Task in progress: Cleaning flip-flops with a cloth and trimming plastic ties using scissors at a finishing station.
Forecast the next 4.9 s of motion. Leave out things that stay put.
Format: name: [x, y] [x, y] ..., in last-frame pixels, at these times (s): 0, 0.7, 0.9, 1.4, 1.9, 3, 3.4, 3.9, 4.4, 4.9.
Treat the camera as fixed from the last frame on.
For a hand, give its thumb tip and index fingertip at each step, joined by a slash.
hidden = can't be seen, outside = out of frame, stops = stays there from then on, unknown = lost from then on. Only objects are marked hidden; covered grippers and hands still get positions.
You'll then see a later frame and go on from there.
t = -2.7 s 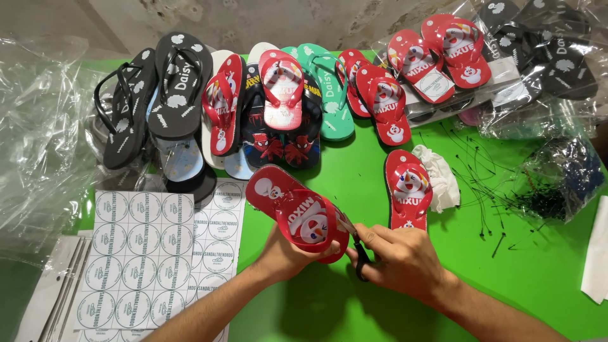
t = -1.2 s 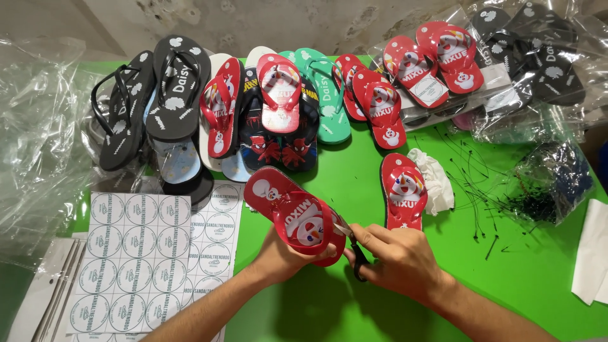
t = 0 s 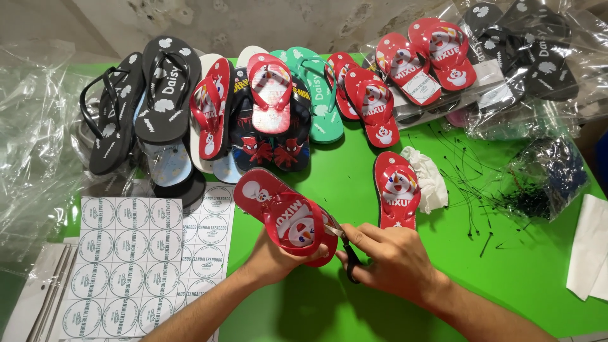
left hand: [326, 249]/[319, 222] [326, 249]/[319, 220] [326, 248]/[318, 220] [325, 249]/[317, 220] [323, 249]/[314, 221] [325, 251]/[319, 226] [326, 250]/[319, 225] [327, 252]/[321, 226] [331, 260]/[329, 233] [331, 261]/[330, 232]

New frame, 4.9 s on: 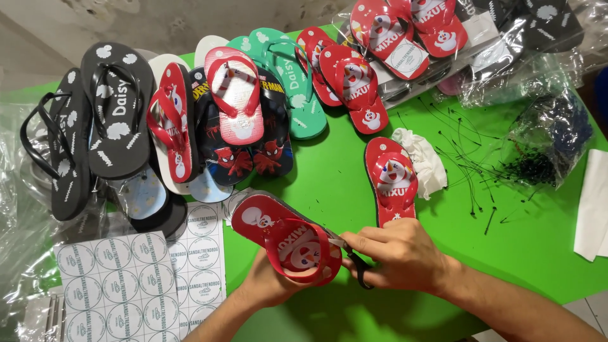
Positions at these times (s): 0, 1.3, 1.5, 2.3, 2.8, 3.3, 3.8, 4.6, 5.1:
right hand: [345, 260]/[342, 239] [353, 249]/[345, 235] [352, 249]/[347, 239] [352, 253]/[348, 241] [349, 270]/[345, 246] [345, 257]/[346, 243] [348, 268]/[344, 245] [348, 269]/[347, 245] [348, 256]/[347, 242]

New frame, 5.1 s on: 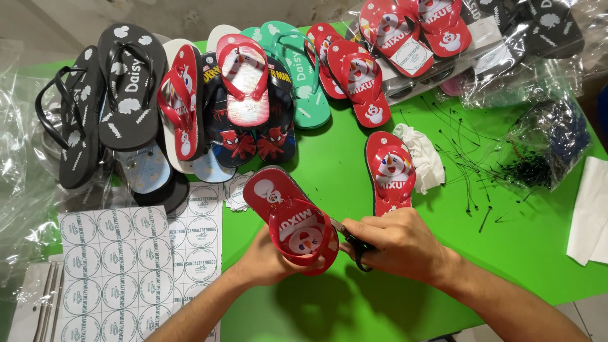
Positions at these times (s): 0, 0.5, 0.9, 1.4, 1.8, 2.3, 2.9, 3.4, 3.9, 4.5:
right hand: [344, 242]/[345, 228] [343, 254]/[341, 230] [340, 246]/[344, 227] [342, 255]/[340, 231] [341, 246]/[344, 228] [342, 251]/[341, 230] [346, 246]/[340, 227] [350, 237]/[341, 223] [353, 237]/[342, 224] [345, 247]/[341, 228]

